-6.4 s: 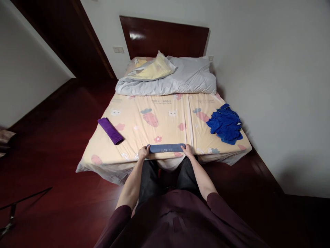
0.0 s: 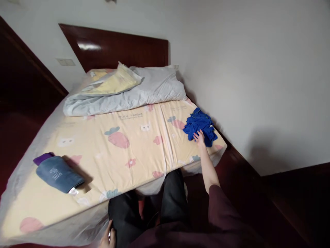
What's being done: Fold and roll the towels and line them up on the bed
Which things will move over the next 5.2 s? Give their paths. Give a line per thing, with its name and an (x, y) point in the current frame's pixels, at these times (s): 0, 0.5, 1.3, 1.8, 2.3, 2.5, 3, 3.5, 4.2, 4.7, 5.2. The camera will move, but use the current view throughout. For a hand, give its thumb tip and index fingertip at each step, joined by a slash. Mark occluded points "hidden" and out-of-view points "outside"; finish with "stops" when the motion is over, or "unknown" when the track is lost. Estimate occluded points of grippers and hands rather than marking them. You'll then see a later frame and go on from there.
bright blue towel: hidden (198, 131) (167, 168) (164, 177) (151, 190) (145, 197) (134, 203) (136, 206) (120, 225) (133, 181) (151, 190)
right hand: (198, 132)/(199, 129) (199, 129)/(200, 126) (146, 200)/(143, 203) (146, 214)/(146, 211) (177, 189)/(174, 189) (181, 189)/(176, 188) (186, 183)/(186, 184) (192, 181)/(199, 181) (188, 196)/(191, 194) (199, 151)/(201, 150) (210, 154)/(210, 152)

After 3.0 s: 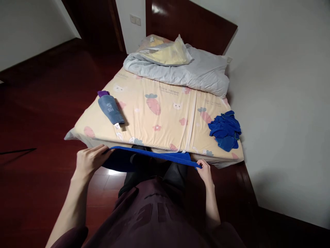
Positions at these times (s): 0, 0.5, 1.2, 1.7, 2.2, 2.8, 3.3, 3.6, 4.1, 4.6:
bright blue towel: (154, 156) (152, 159) (142, 163) (162, 139) (171, 154) (181, 110) (169, 126) (167, 129) (167, 130) (169, 131)
right hand: (198, 165)/(197, 166) (205, 166)/(211, 169) (200, 172)/(203, 174) (227, 145)/(228, 146) (235, 153)/(233, 152) (235, 118)/(236, 116) (204, 140)/(204, 140) (203, 147)/(201, 146) (197, 147)/(196, 147) (150, 132)/(149, 125)

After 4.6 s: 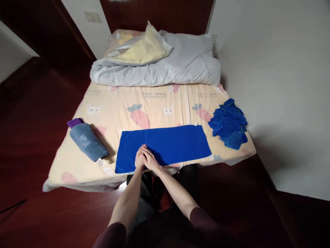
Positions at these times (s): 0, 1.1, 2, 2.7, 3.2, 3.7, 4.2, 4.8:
right hand: (143, 156)/(139, 148) (203, 144)/(201, 139) (202, 144)/(200, 139) (202, 144)/(200, 139) (202, 144)/(200, 139) (202, 144)/(200, 139) (149, 143)/(145, 138) (190, 132)/(190, 127)

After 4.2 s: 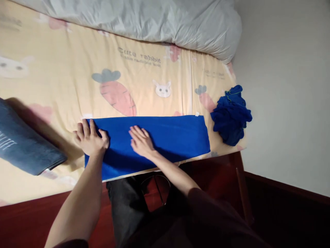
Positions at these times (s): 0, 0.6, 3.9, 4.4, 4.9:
left hand: (104, 130)/(93, 118) (105, 130)/(93, 118) (138, 184)/(142, 172) (165, 132)/(167, 127) (161, 120)/(163, 115)
right hand: (135, 139)/(130, 131) (190, 124)/(190, 117) (169, 163)/(166, 161) (169, 164)/(164, 163) (168, 162)/(164, 160)

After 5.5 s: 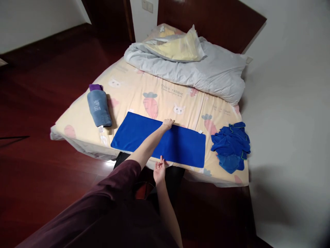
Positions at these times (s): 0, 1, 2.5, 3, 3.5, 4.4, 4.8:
bright blue towel: (163, 141) (169, 143) (161, 158) (158, 157) (173, 114) (165, 136) (160, 142)
left hand: (171, 125)/(174, 124) (173, 116)/(176, 115) (100, 137)/(109, 124) (129, 118)/(130, 113) (137, 107)/(138, 102) (140, 149)/(138, 146) (132, 158)/(131, 154)
right hand: (164, 160)/(162, 158) (173, 167)/(171, 167) (218, 175)/(221, 162) (202, 141)/(205, 135) (200, 131)/(203, 125) (177, 160)/(180, 160) (173, 168)/(177, 166)

